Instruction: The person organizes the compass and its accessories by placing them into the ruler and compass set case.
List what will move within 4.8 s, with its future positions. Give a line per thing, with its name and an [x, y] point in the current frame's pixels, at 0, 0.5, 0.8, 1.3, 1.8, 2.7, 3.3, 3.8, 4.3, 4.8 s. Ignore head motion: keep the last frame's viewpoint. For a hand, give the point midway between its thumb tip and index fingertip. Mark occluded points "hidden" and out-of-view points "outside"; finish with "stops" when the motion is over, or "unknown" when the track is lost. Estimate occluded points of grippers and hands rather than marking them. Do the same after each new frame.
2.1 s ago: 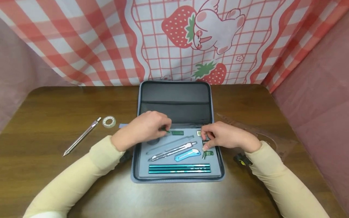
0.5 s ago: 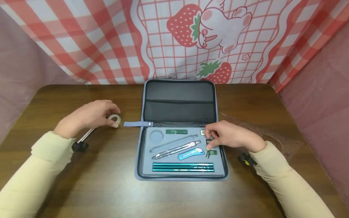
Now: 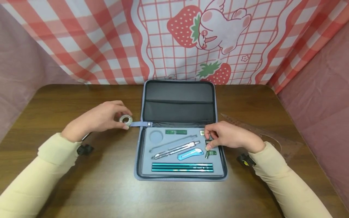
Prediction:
small roll of clear tape: [126, 120] [158, 136] stops
silver metal compass: [88, 133] [88, 133] [88, 133] [88, 133] [88, 133] [88, 133] [89, 133] [102, 128] [168, 136] [177, 142]
left hand: [134, 123] [166, 139] [164, 139] [162, 139] [160, 142] [96, 134] [97, 134] [106, 131] [170, 138] [180, 144]

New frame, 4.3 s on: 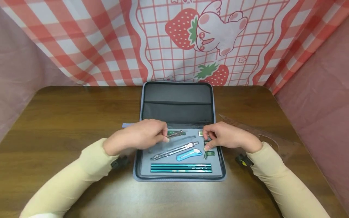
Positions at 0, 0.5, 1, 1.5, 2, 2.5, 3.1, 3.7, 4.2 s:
silver metal compass: [166, 137] [176, 143] [174, 143] [174, 143] stops
transparent triangle ruler: [267, 139] [267, 139] [267, 139] [267, 139] [256, 137] [256, 137] [257, 128] [227, 88] [204, 82]
left hand: [169, 139] [178, 144] [175, 144] [174, 144] [160, 116] [145, 94] [149, 91] [145, 94] [145, 95]
right hand: [209, 144] [208, 144] [208, 144] [209, 143] [238, 132] [241, 130] [250, 117] [227, 70] [191, 69]

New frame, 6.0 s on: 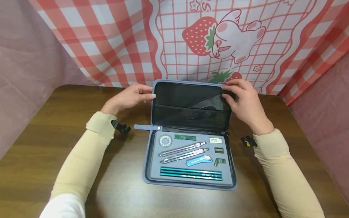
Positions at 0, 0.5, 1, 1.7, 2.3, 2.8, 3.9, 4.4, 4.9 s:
transparent triangle ruler: [201, 111] [201, 111] [209, 121] hidden hidden hidden hidden hidden hidden
blue zippered compass set case: [191, 134] [191, 134] [192, 144] [190, 158] stops
left hand: [161, 98] [160, 99] [168, 117] [165, 177] [166, 177] [167, 176] [168, 176] [168, 176] [190, 190]
right hand: [226, 93] [227, 98] [242, 118] [230, 186] [233, 136] [237, 141] [226, 201] [196, 195] [214, 185]

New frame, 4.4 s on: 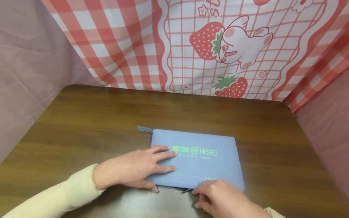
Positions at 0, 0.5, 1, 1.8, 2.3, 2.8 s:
left hand: [171, 179] [193, 194] [198, 196] [187, 191] [145, 179] [148, 144]
right hand: [199, 199] [217, 190] stops

